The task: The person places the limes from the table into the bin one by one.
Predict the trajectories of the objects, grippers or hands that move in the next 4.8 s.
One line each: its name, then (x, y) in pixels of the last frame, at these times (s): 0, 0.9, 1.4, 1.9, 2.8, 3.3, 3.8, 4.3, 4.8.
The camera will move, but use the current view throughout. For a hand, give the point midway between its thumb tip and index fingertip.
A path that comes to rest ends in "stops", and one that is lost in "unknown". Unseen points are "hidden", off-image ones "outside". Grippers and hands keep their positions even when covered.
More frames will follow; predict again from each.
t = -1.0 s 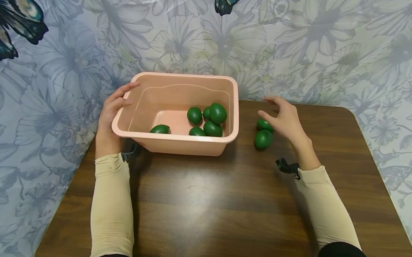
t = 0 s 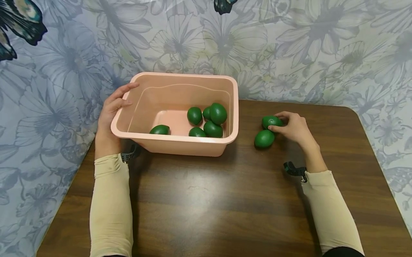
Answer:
green lime: (272, 124) (272, 112) (263, 98) (243, 87) (215, 113) hidden hidden hidden hidden
right hand: (266, 121) (266, 112) (257, 96) (236, 86) (236, 90) (248, 119) (253, 138) (256, 139) (257, 135)

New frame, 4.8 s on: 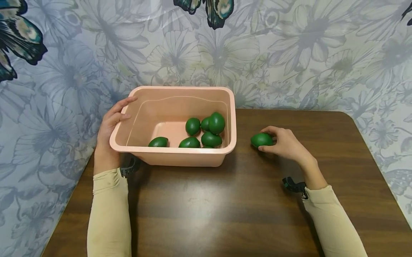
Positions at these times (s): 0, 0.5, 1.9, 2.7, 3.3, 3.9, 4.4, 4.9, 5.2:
green lime: (262, 141) (259, 131) (230, 101) (197, 147) stops
right hand: (255, 141) (252, 131) (226, 102) (221, 101) (250, 119) (264, 124) (270, 128) (276, 131) (286, 133)

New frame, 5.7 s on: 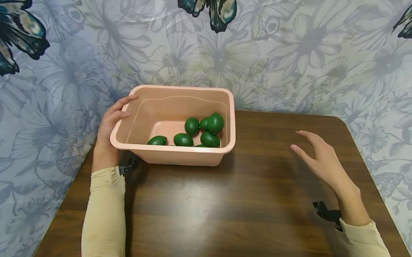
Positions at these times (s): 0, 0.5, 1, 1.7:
right hand: (288, 140) (290, 141) (292, 139) (308, 136)

